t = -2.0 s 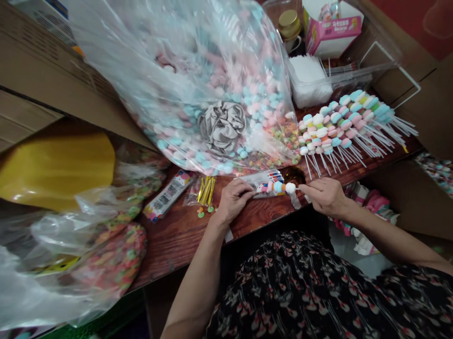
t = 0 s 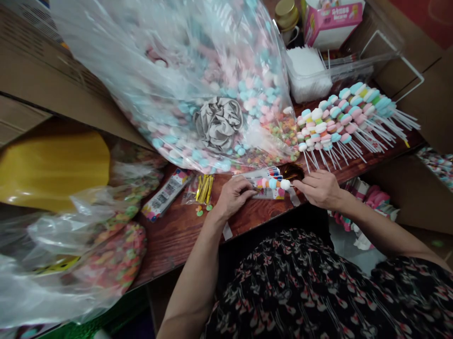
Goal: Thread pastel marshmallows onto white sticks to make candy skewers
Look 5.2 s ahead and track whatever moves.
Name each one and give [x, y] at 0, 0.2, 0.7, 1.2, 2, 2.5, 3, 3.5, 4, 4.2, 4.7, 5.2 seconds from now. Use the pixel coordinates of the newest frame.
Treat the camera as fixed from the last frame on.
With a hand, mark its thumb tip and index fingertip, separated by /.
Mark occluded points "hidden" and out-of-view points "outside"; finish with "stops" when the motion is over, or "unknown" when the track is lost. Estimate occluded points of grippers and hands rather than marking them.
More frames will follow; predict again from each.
pastel marshmallow skewer: [276, 184] [279, 183] [280, 184] [280, 192] [274, 185] [268, 180] [265, 184] [285, 141] [227, 194] [237, 185] [252, 178] [257, 176]
clear printed candy wrapper: [255, 191] [255, 191] [257, 192] [258, 195] [256, 192] [254, 189] [248, 191] [243, 194] hidden hidden hidden hidden
left hand: [256, 191]/[252, 194] [256, 192]/[252, 194] [258, 192]/[253, 196] [258, 197]/[265, 185] [260, 196]/[259, 188] [255, 192]/[257, 187] [253, 195]/[252, 177] [262, 205]/[250, 192] [260, 200]/[259, 194] [264, 200]/[262, 198] [262, 196]/[262, 194] [259, 197]/[258, 196]
right hand: [302, 187]/[293, 185] [304, 181]/[296, 181] [306, 184]/[299, 186] [309, 190]/[300, 190] [302, 184]/[293, 181] [292, 172]/[290, 175] [287, 176]/[285, 180] [288, 171]/[286, 176] [253, 202]/[253, 205] [255, 203]/[260, 208] [266, 192]/[271, 197] [271, 191]/[272, 197]

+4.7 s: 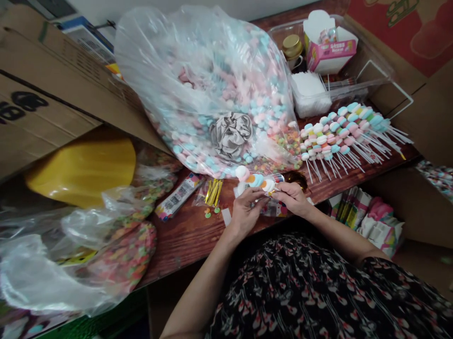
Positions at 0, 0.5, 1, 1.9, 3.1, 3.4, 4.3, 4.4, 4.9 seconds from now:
pastel marshmallow skewer: [260, 182] [264, 180] [297, 182] [294, 192] [280, 203] [279, 203] [268, 203] stops
clear printed candy wrapper: hidden hidden [263, 192] [274, 196] [268, 207] [270, 209] [256, 207] stops
left hand: [268, 199]/[268, 197] [265, 200]/[264, 199] [262, 196]/[262, 194] [268, 201]/[270, 200] [287, 215]/[284, 194] [290, 217]/[284, 185] [270, 216]/[267, 211] [268, 216]/[264, 212] [254, 212]/[256, 207]
right hand: [273, 195]/[276, 201] [277, 194]/[277, 200] [317, 189]/[310, 188] [320, 187]/[313, 185] [304, 192]/[300, 196] [301, 193]/[298, 197] [291, 198]/[285, 196] [292, 200]/[286, 197] [290, 195]/[287, 198]

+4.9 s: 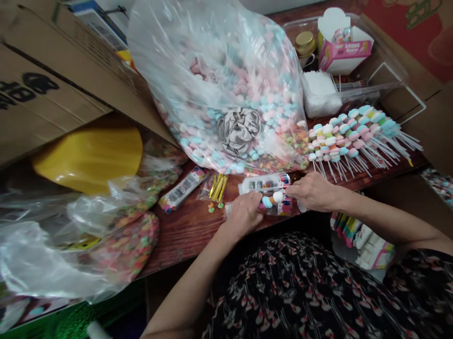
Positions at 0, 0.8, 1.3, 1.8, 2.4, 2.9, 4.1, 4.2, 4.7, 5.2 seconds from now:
pastel marshmallow skewer: [270, 200] [273, 210] [266, 195] [265, 201] [268, 201] [273, 205] [269, 206] [269, 208] [271, 196] [272, 203]
clear printed candy wrapper: [260, 205] [266, 213] [253, 198] [257, 207] [257, 208] [262, 217] [261, 211] [262, 213] [257, 201] [257, 211]
left hand: [258, 209]/[260, 204] [278, 221]/[271, 214] [254, 205]/[253, 189] [269, 212]/[267, 209] [261, 216]/[262, 213] [265, 232]/[267, 224] [274, 221]/[270, 214] [277, 227]/[274, 216] [259, 207]/[254, 190] [263, 223]/[260, 222]
right hand: [296, 194]/[292, 197] [297, 207]/[293, 208] [288, 192]/[285, 195] [283, 195]/[280, 195] [287, 189]/[284, 190] [292, 190]/[284, 191] [289, 197]/[284, 197] [289, 198]/[284, 197] [289, 194]/[289, 198] [292, 191]/[288, 191]

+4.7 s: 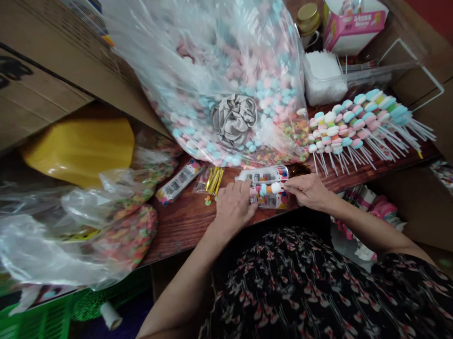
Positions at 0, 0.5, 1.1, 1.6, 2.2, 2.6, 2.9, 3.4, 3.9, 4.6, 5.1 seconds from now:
pastel marshmallow skewer: [268, 189] [268, 197] [263, 199] [262, 199] [262, 200] [255, 200] [257, 202] [258, 202] [257, 195] [259, 205] [256, 203]
clear printed candy wrapper: [253, 195] [253, 205] [250, 203] [250, 202] [252, 201] [246, 201] [251, 204] [250, 201] [249, 198] [250, 209] [253, 204]
left hand: [255, 201]/[250, 183] [259, 217]/[255, 216] [263, 211]/[258, 208] [264, 210]/[254, 207] [266, 211]/[257, 203] [251, 206]/[248, 205] [254, 208]/[255, 202] [249, 207]/[254, 206] [249, 207]/[251, 182] [260, 225]/[250, 221] [255, 209]/[257, 207]
right hand: [286, 187]/[286, 192] [288, 185]/[285, 185] [286, 192]/[284, 193] [282, 196]/[285, 202] [284, 199]/[285, 204] [280, 199]/[277, 202] [278, 201]/[275, 203] [271, 199]/[268, 200] [278, 191]/[279, 193] [284, 196]/[280, 197] [273, 201]/[271, 202]

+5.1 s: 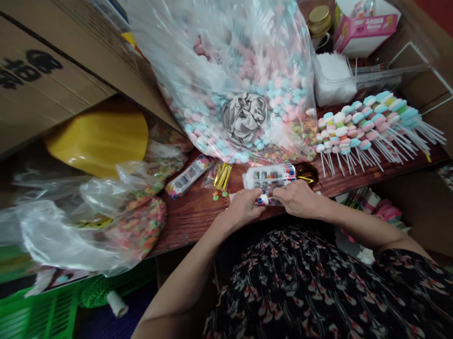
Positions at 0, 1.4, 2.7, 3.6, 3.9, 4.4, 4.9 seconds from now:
pastel marshmallow skewer: [263, 199] [260, 194] [243, 228] [273, 185] [267, 177] [295, 182] [264, 188]
clear printed candy wrapper: [260, 200] [259, 195] [242, 230] hidden hidden hidden hidden
gold twist tie: hidden hidden hidden hidden hidden [293, 189] [283, 199]
left hand: [262, 205]/[263, 204] [266, 200]/[271, 197] [258, 212]/[253, 219] [272, 188]/[272, 190] [266, 183]/[267, 182] [289, 190]/[293, 193] [263, 189]/[269, 191]
right hand: [280, 197]/[278, 199] [277, 185]/[279, 188] [259, 211]/[248, 210] [324, 186]/[318, 187] [324, 182]/[322, 184] [300, 190]/[297, 193] [269, 188]/[270, 189]

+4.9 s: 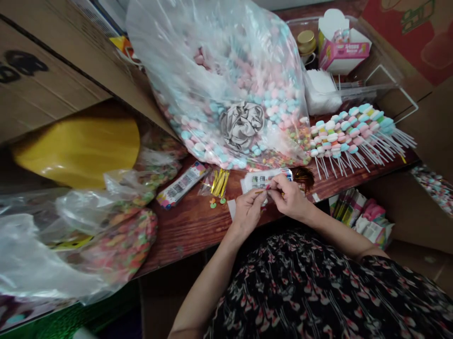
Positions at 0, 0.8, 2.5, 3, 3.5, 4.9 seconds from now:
pastel marshmallow skewer: [267, 191] [258, 228] [210, 268] hidden hidden hidden
clear printed candy wrapper: hidden [253, 230] [209, 271] hidden hidden hidden
gold twist tie: [286, 201] [271, 217] [216, 270] hidden hidden hidden
left hand: [266, 193]/[271, 195] [274, 219]/[272, 225] [199, 279]/[208, 274] unknown
right hand: [272, 191]/[273, 192] [279, 215]/[276, 220] [232, 255]/[231, 253] [287, 203]/[286, 217] [327, 185]/[305, 204] [336, 156]/[336, 158]

